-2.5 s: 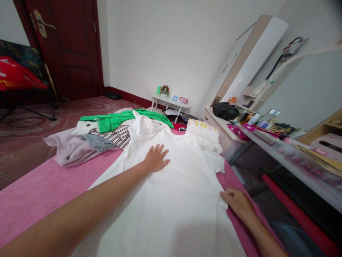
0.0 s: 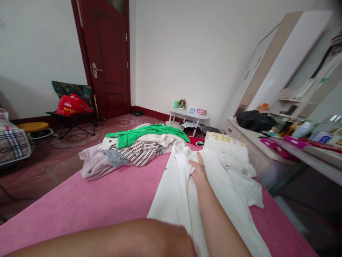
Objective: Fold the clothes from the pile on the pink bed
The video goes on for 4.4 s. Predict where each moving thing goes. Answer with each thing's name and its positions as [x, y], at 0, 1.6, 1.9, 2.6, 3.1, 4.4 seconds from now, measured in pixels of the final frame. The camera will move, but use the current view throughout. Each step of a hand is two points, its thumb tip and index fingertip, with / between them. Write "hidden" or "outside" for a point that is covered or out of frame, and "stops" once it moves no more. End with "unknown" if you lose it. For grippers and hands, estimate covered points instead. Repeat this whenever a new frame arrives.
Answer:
white T-shirt with blue lettering: [190, 200] [190, 190] [191, 190] [192, 188] [198, 200] [193, 226]
left hand: [188, 251]/[192, 255] [183, 174]/[181, 165] [183, 174]/[181, 165] [183, 174]/[181, 165] [183, 175]/[181, 165] [195, 196]/[190, 189]
right hand: [190, 160]/[196, 152] [186, 141]/[185, 143] [182, 139]/[182, 142] [183, 137]/[184, 134] [194, 147]/[195, 147] [205, 162]/[215, 162]

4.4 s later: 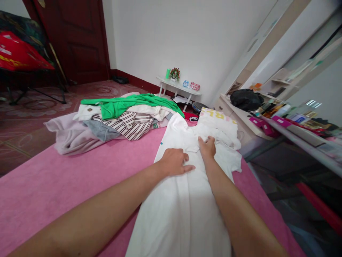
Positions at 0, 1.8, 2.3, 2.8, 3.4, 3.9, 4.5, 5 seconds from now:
white T-shirt with blue lettering: [187, 189] [199, 191] [204, 181] [191, 206] [189, 201] [181, 190] [182, 176] [184, 172]
left hand: [194, 168]/[187, 161] [199, 177]/[194, 156] [196, 175]/[193, 158] [180, 147]/[174, 134] [185, 146]/[175, 134] [183, 132]/[181, 129] [181, 130]/[179, 129] [197, 160]/[200, 162]

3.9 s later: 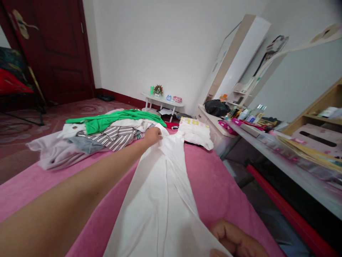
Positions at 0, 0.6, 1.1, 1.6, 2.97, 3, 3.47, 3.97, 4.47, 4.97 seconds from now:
white T-shirt with blue lettering: [163, 189] [161, 175] [165, 173] [165, 166] [160, 186] [160, 186] [156, 181] [164, 145] [155, 185] [156, 187]
left hand: [161, 138]/[160, 136] [160, 137]/[159, 136] [174, 160]/[177, 162] [155, 137]/[156, 130] [144, 162]/[153, 158] [142, 165]/[151, 161] [119, 227]/[129, 230] [149, 145]/[146, 144] [127, 203]/[135, 195] [146, 151]/[141, 148]

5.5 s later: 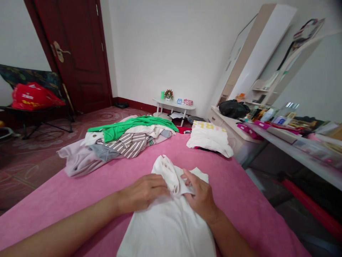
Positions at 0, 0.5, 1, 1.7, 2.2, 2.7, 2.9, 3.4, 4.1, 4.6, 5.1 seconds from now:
white T-shirt with blue lettering: [171, 214] [170, 205] [175, 208] [175, 214] [174, 209] [176, 202] [193, 137] [182, 166] [181, 164] [181, 166] [187, 160]
left hand: [162, 193]/[172, 196] [159, 165]/[157, 167] [166, 178]/[159, 162] [165, 186]/[164, 172] [163, 176]/[164, 161] [166, 158]/[167, 149] [175, 113]/[171, 97] [152, 186]/[163, 189] [181, 171]/[180, 160] [167, 163]/[159, 161] unknown
right hand: [191, 189]/[183, 172] [196, 176]/[191, 174] [199, 193]/[203, 178] [205, 199]/[201, 186] [201, 185]/[200, 175] [198, 165]/[200, 165] [228, 125]/[234, 118] [215, 186]/[205, 185] [185, 166]/[185, 158] [199, 167]/[205, 164] [190, 160]/[193, 156]

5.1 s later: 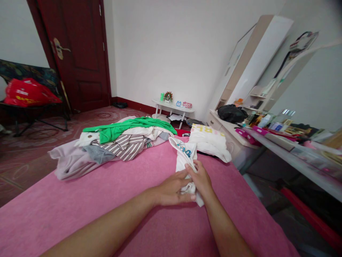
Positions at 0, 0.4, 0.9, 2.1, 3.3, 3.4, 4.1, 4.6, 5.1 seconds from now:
white T-shirt with blue lettering: [185, 164] [189, 169] [213, 118] [209, 140] stops
green shirt: [130, 126] [130, 126] [130, 126] [130, 126] [134, 127] [134, 126] [188, 175] [187, 169] [181, 166]
right hand: [189, 165]/[191, 161] [195, 164]/[193, 159] [218, 121]/[219, 117] [189, 162]/[193, 155] [193, 175]/[191, 170] [193, 175]/[191, 170] [212, 173]/[203, 171] [195, 174]/[198, 168] [179, 179]/[178, 177]

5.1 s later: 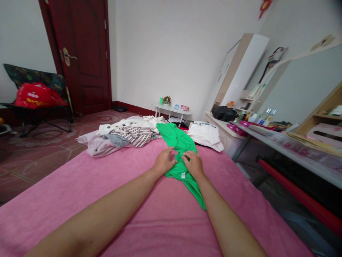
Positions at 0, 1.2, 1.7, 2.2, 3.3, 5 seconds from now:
green shirt: [183, 151] [186, 146] [174, 145] [174, 149] [172, 146] hidden
left hand: [177, 162]/[175, 148] [145, 127]/[148, 127] [141, 121]/[145, 120] [161, 139]/[160, 137] [150, 135]/[149, 137] unknown

